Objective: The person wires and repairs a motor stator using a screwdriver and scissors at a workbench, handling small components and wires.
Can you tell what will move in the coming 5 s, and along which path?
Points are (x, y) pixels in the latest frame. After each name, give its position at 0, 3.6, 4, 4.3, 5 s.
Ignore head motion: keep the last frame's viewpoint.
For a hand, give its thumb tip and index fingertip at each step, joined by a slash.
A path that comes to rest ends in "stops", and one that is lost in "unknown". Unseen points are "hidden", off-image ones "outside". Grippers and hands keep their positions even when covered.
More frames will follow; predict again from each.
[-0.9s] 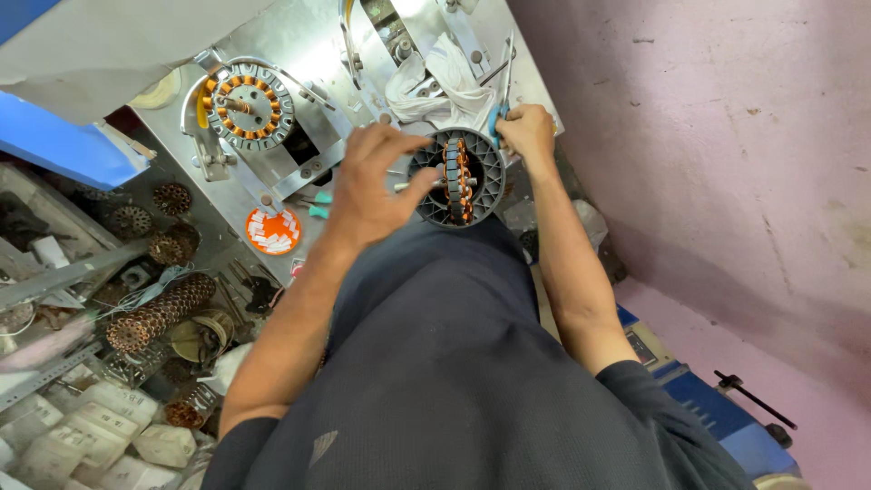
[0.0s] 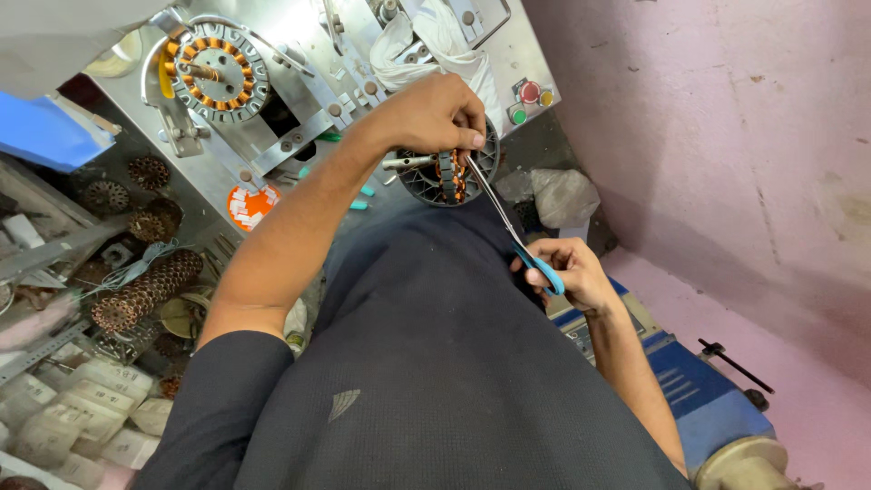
copper-wound stator with shaft: (452, 169) (467, 144) (467, 144) (472, 145) (483, 164)
blue-handled scissors: (517, 242) (527, 80) (502, 75) (468, 117) (468, 117)
right hand: (526, 274)/(518, 267) (533, 109)/(541, 93) (517, 74)/(523, 71) (465, 218)/(482, 141) (498, 220)/(497, 162)

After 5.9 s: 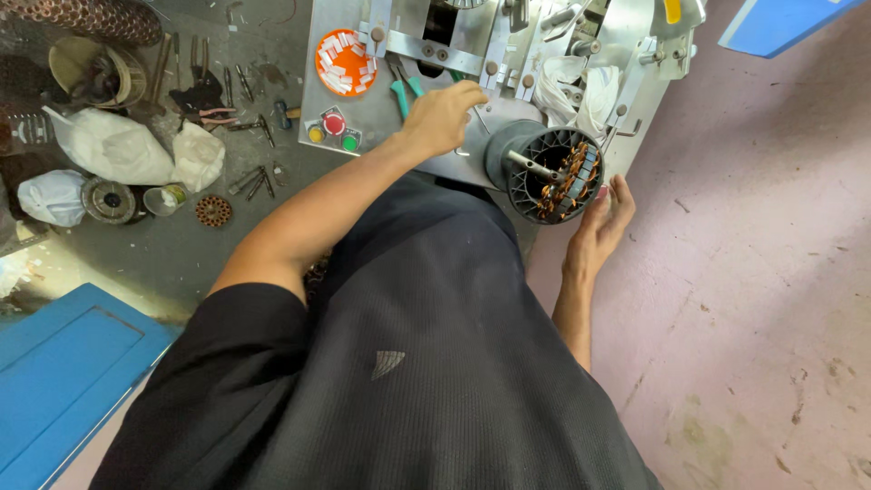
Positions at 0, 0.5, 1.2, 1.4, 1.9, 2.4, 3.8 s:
copper-wound stator with shaft: (572, 180) (572, 180) (572, 180) (572, 180) (556, 161) (571, 142) (559, 143)
green-handled screwdriver: (472, 96) (463, 102) (554, 188) (612, 196) (612, 206) (593, 211) (613, 170)
left hand: (465, 116)/(480, 103) (478, 137)/(489, 130) (548, 141)/(548, 127) (562, 174)/(558, 136) (535, 202)/(604, 116) (551, 159)/(597, 128) (551, 150)/(579, 141)
right hand: (600, 198)/(611, 177) (610, 179)/(593, 157) (568, 217)/(606, 194) (625, 214)/(637, 203) (602, 192)/(654, 202) (580, 185)/(650, 228) (589, 156)/(670, 155)

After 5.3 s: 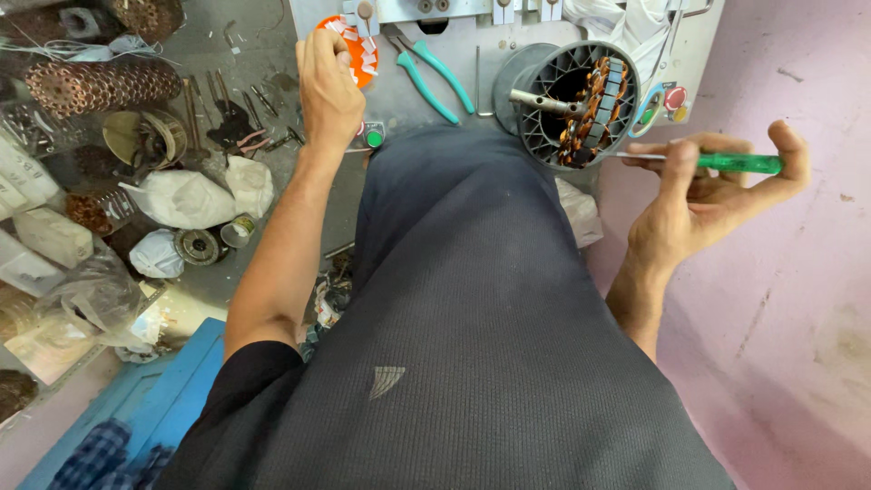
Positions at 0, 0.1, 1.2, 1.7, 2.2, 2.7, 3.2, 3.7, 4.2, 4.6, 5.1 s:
copper-wound stator with shaft: (595, 109) (595, 109) (595, 109) (595, 109) (595, 109) (585, 116) (578, 122) (574, 129) stops
green-handled screwdriver: (705, 161) (683, 177) (660, 173) (608, 163) (607, 170) (619, 181) (606, 178) (628, 151) (628, 148) (654, 149) (646, 138)
small white insulation piece: hidden hidden hidden (558, 145) (575, 153) (597, 139) (591, 132) (589, 133) (590, 136) (594, 139) (587, 144)
left hand: (348, 57)/(343, 52) (348, 52)/(343, 47) (437, 118)/(438, 109) (550, 144)/(548, 130) (566, 148)/(571, 133) (562, 132)/(615, 96) (571, 140)/(607, 113) (572, 133)/(605, 113) (573, 139)/(605, 119) (563, 148)/(604, 116) (562, 153)/(605, 118)
right hand: (683, 143)/(769, 137) (715, 151)/(758, 135) (637, 151)/(643, 130) (567, 142)/(579, 134) (581, 145)/(590, 142) (594, 147)/(611, 140) (590, 141)/(603, 141) (596, 139)/(605, 129) (598, 141)/(605, 127) (603, 142)/(611, 131) (591, 139)/(604, 128)

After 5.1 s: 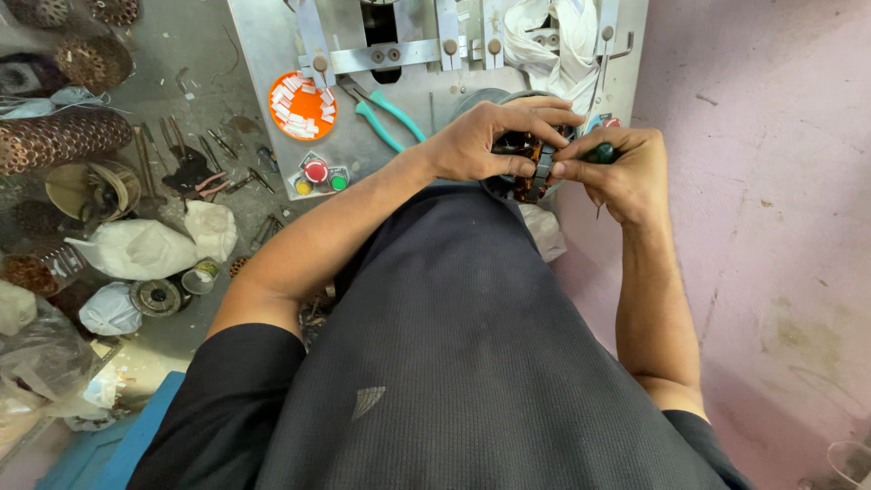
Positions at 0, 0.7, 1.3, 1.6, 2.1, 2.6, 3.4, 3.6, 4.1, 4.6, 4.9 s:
copper-wound stator with shaft: (539, 161) (545, 158) (559, 149) (555, 155) (559, 159) (563, 163) (561, 144) stops
green-handled screwdriver: (602, 161) (620, 169) (606, 208) (594, 215) (608, 181) (639, 168) (618, 183) (610, 179) (615, 173) (566, 199) (575, 199)
small white insulation piece: hidden hidden hidden hidden hidden hidden hidden hidden hidden (495, 158) (535, 176)
left hand: (530, 178)/(565, 146) (537, 206)/(585, 103) (544, 178)/(578, 115) (541, 161)/(568, 136) (545, 165)/(570, 140) (552, 164)/(573, 147) (405, 100)/(404, 90) (325, 110)/(319, 97) (332, 117)/(326, 112) (479, 158)/(481, 145) (520, 178)/(526, 163)
right hand: (554, 165)/(564, 155) (638, 166)/(661, 148) (584, 191)/(663, 216) (572, 195)/(624, 230) (588, 173)/(648, 181) (605, 158)/(685, 152) (596, 172)/(597, 167) (579, 173)/(579, 165) (597, 161)/(613, 132) (525, 186)/(540, 168) (538, 181)/(550, 172)

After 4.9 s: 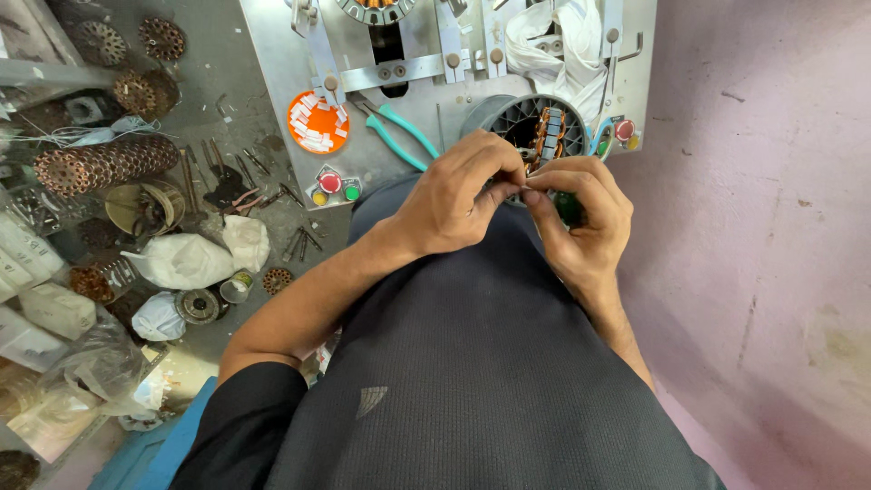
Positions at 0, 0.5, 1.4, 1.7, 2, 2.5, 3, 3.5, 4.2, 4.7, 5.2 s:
copper-wound stator with shaft: (547, 147) (547, 147) (545, 153) (545, 154) (543, 156) (542, 160) (544, 164) (543, 171) stops
green-handled screwdriver: (568, 207) (578, 221) (579, 197) (571, 198) (575, 189) (582, 183) (614, 171) (606, 166) (604, 186) (605, 182) (603, 163)
small white insulation piece: (524, 186) (532, 196) (559, 161) (555, 162) (554, 162) (554, 163) (559, 168) (557, 176) (556, 179) (556, 182) hidden
left hand: (510, 189)/(512, 175) (527, 197)/(528, 184) (531, 159)/(569, 135) (541, 157)/(568, 138) (543, 161)/(569, 140) (542, 161)/(565, 141) (543, 169)/(570, 141) (534, 184)/(568, 146) (531, 184)/(571, 142) (534, 189)/(566, 141) (532, 187)/(567, 133)
right hand: (530, 190)/(539, 181) (539, 201)/(549, 192) (559, 169)/(570, 165) (555, 170)/(565, 166) (556, 168)/(562, 160) (558, 171)/(564, 157) (564, 171)/(570, 157) (564, 172)/(572, 164) (554, 186)/(567, 171) (559, 183)/(566, 173) (554, 172)/(570, 162)

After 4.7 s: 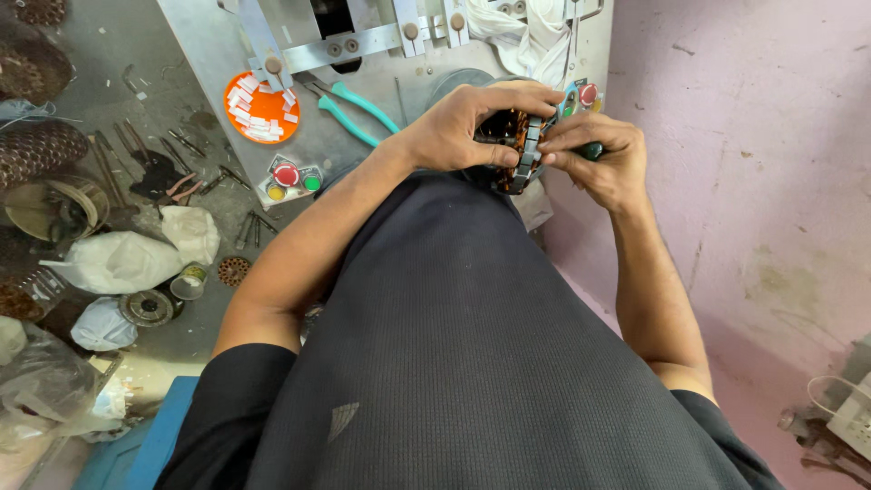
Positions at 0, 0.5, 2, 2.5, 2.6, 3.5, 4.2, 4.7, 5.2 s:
copper-wound stator with shaft: (527, 147) (524, 151) (560, 145) (563, 144) (560, 145) stops
green-handled screwdriver: (589, 152) (587, 134) (564, 202) (615, 168) (628, 162) (608, 124) (597, 151) (568, 131) (584, 187)
left hand: (517, 168)/(549, 114) (515, 166)/(550, 104) (517, 151)/(548, 120) (520, 146)/(548, 124) (522, 143)/(549, 126) (527, 144)/(548, 125) (296, 123)/(285, 113) (307, 117)/(295, 118) (409, 124)/(399, 102)
right hand: (541, 157)/(548, 145) (536, 145)/(552, 134) (548, 180)/(586, 226) (585, 155)/(651, 161) (595, 157)/(675, 159) (580, 130)/(640, 115) (585, 134)/(585, 121) (557, 110)/(556, 97) (539, 160)/(554, 135)

